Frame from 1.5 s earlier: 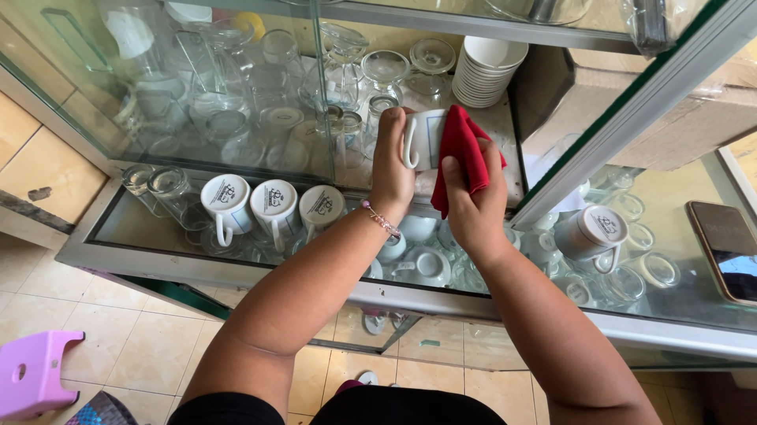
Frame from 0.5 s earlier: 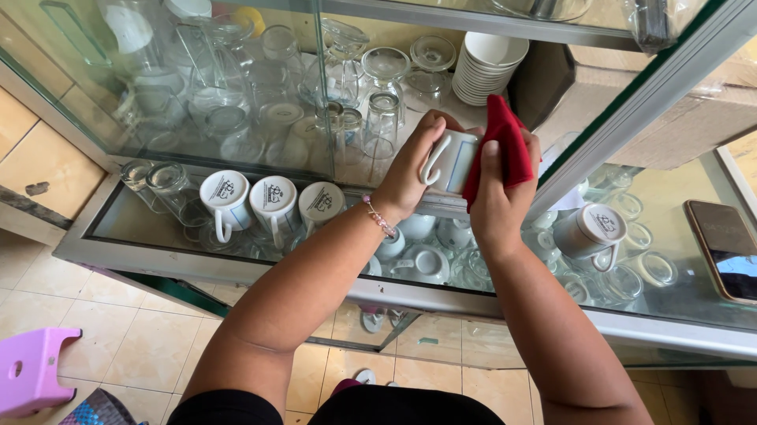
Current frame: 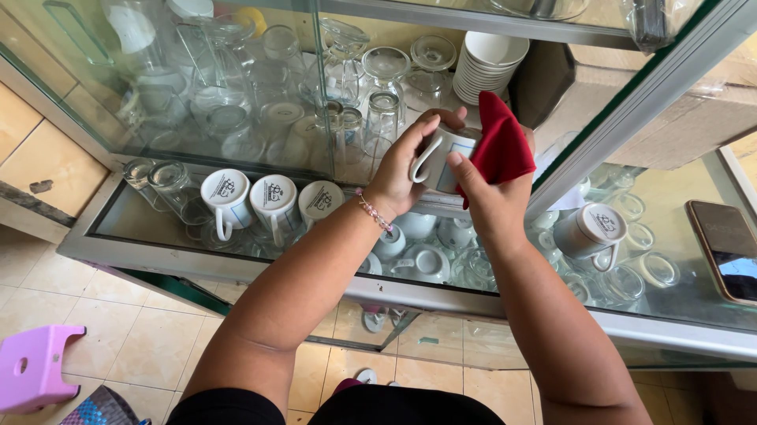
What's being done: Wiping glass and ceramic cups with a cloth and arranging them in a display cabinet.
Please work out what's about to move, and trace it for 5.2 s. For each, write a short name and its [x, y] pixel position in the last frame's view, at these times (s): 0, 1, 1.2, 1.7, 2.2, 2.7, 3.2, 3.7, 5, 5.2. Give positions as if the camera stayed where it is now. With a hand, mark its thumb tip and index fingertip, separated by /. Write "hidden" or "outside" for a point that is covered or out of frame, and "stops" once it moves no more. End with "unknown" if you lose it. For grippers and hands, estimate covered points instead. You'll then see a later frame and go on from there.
white ceramic mug with pale blue print: [447, 161] [461, 149] [471, 156] [454, 139] [437, 128] [457, 145] [470, 160] [438, 127] [442, 136] [417, 125]
red cloth: [500, 148] [509, 142] [522, 136] [499, 145] [474, 145] [504, 139] [524, 137] [483, 147] [486, 138] [456, 146]
left hand: [428, 119]/[454, 120] [477, 151]/[462, 102] [489, 165]/[478, 120] [468, 143]/[452, 115] [440, 121]/[427, 109] [468, 142]/[459, 120] [476, 152]/[483, 130] [442, 120]/[433, 104] [452, 131]/[441, 113] [426, 111]/[423, 106]
right hand: [453, 158]/[493, 115] [500, 138]/[511, 105] [517, 131]/[515, 109] [490, 142]/[494, 114] [458, 154]/[474, 120] [495, 134]/[498, 107] [519, 129]/[513, 109] [470, 146]/[476, 115] [462, 150]/[484, 113] [435, 170]/[451, 129]

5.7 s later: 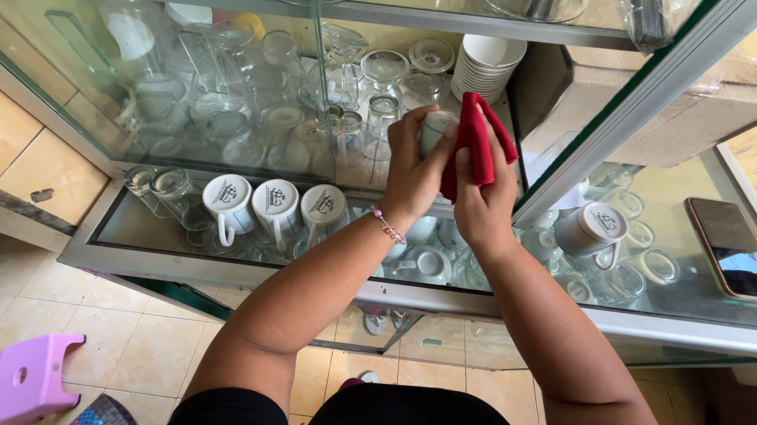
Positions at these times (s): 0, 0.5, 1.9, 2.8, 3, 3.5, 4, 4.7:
white ceramic mug with pale blue print: [439, 136] [437, 133] [449, 161] [459, 166] [432, 147] [450, 159] [437, 141] [411, 127]
red cloth: [478, 142] [474, 146] [494, 143] [505, 144] [476, 152] [499, 145] [483, 140] [452, 151]
left hand: [449, 131]/[435, 107] [445, 128]/[437, 111] [429, 129]/[452, 138] [435, 131]/[460, 144] [400, 117]/[437, 123] [419, 124]/[446, 127] [456, 139]/[437, 110] [418, 114]/[402, 99]
right hand: [463, 151]/[476, 115] [457, 155]/[480, 111] [482, 143]/[485, 108] [505, 141]/[499, 116] [462, 152]/[467, 112] [493, 141]/[490, 112] [472, 144]/[473, 120] [440, 164]/[445, 137]

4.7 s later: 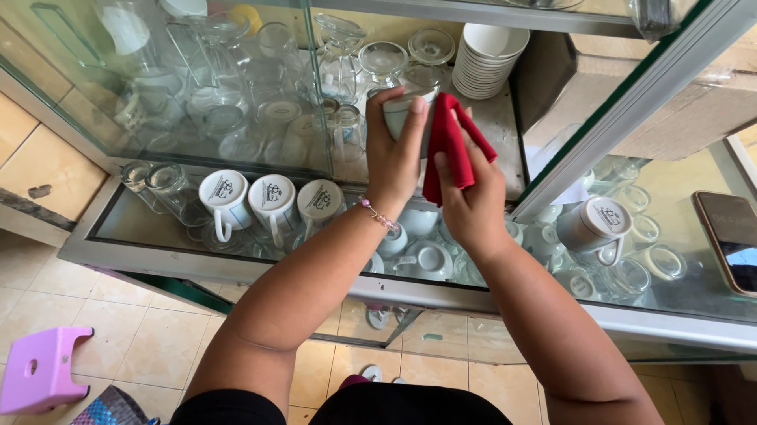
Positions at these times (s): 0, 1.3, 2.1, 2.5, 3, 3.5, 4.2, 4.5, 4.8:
white ceramic mug with pale blue print: [410, 119] [443, 146] [418, 114] [430, 120] [416, 123] [409, 117] [448, 129] [419, 127] [437, 137]
red cloth: [453, 143] [492, 127] [470, 146] [480, 144] [468, 139] [485, 128] [505, 138] [472, 152] [485, 155]
left hand: [418, 105]/[402, 90] [457, 130]/[444, 116] [448, 121]/[408, 83] [458, 129]/[420, 89] [436, 107]/[408, 89] [412, 100]/[398, 86] [451, 127]/[429, 91] [424, 111]/[407, 104] [438, 114]/[437, 119]
right hand: [441, 157]/[446, 129] [478, 138]/[483, 103] [461, 139]/[455, 126] [467, 134]/[457, 120] [463, 160]/[460, 121] [474, 140]/[483, 106] [478, 129]/[489, 119] [468, 140]/[459, 138] [497, 129]/[472, 137]

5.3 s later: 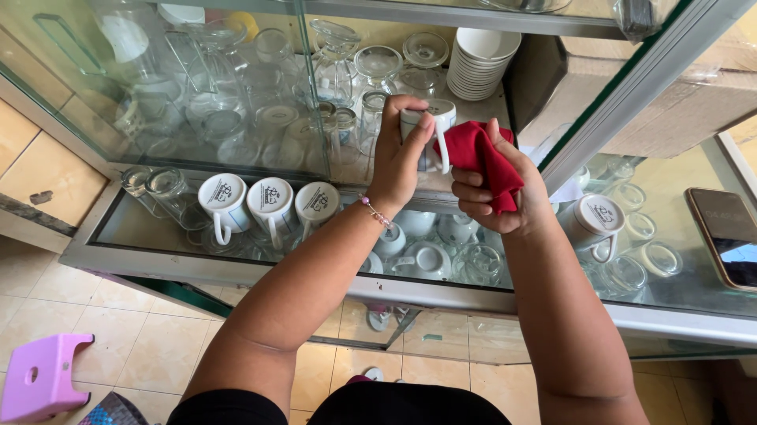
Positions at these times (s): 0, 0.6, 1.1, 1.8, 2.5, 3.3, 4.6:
white ceramic mug with pale blue print: [427, 130] [423, 130] [417, 135] [423, 140] [436, 151] [444, 150] [461, 161]
red cloth: [483, 159] [472, 160] [481, 153] [459, 143] [482, 139] [487, 138] [511, 128]
left hand: [428, 119]/[424, 109] [422, 120]/[419, 110] [421, 116]/[409, 112] [400, 112]/[418, 124] [441, 125]/[443, 128] [452, 130]/[457, 126] [452, 130]/[462, 133]
right hand: [503, 121]/[467, 149] [490, 127]/[457, 155] [489, 133]/[475, 131] [427, 167]/[451, 120] [465, 144]/[474, 110] [466, 146]/[481, 108] [497, 134]/[509, 102]

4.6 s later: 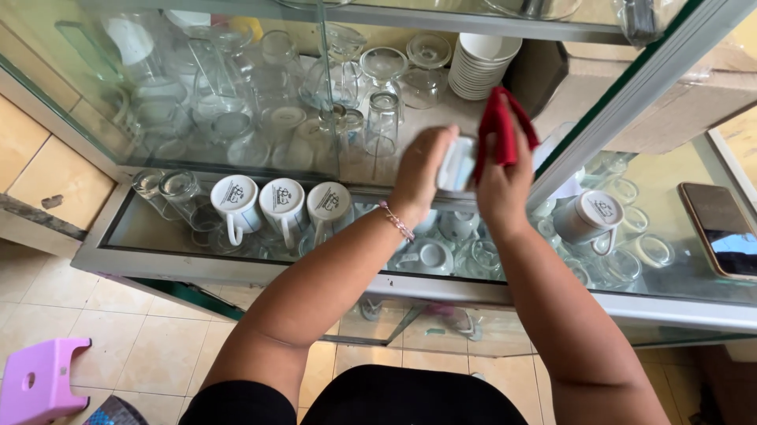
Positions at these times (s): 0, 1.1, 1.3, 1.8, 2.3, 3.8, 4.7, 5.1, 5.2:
white ceramic mug with pale blue print: [455, 163] [453, 155] [454, 161] [456, 163] [451, 159] [455, 132] [453, 139] [473, 114] [464, 122]
red cloth: [503, 130] [497, 143] [497, 149] [494, 147] [495, 142] [467, 177] [474, 182] [484, 158] [470, 158]
left hand: [446, 132]/[455, 135] [455, 132]/[455, 124] [480, 152]/[463, 129] [475, 145]/[455, 99] [441, 124]/[462, 127] [459, 128]/[453, 106] [464, 148]/[450, 113] [451, 123]/[444, 102] [422, 103]/[449, 120]
right hand: [490, 136]/[500, 105] [488, 138]/[485, 113] [484, 145]/[481, 130] [478, 144]/[478, 127] [491, 136]/[481, 109] [459, 173]/[446, 167] [454, 186]/[448, 162] [456, 150]/[457, 148] [451, 167]/[456, 145]

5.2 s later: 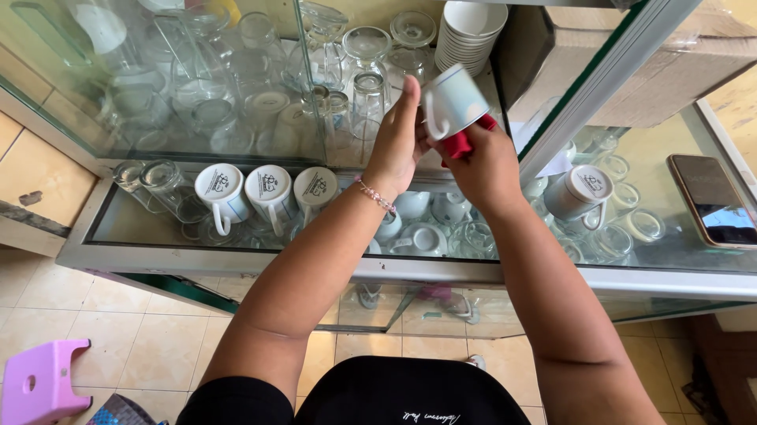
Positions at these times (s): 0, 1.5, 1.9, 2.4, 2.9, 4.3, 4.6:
white ceramic mug with pale blue print: [453, 103] [457, 144] [466, 149] [561, 216] [671, 191] hidden [632, 175]
red cloth: [461, 141] [493, 123] [495, 139] [631, 172] [755, 162] [704, 148] [712, 150]
left hand: [409, 85]/[438, 101] [462, 167]/[469, 104] [489, 179]/[487, 92] [573, 256]/[583, 202] [685, 214]/[677, 159] [675, 211]/[647, 151] [638, 190]/[637, 161]
right hand: [442, 151]/[446, 128] [476, 124]/[483, 93] [480, 151]/[492, 117] [617, 175]/[630, 156] [750, 158]/[750, 143] [691, 147]/[699, 132] [695, 152]/[713, 132]

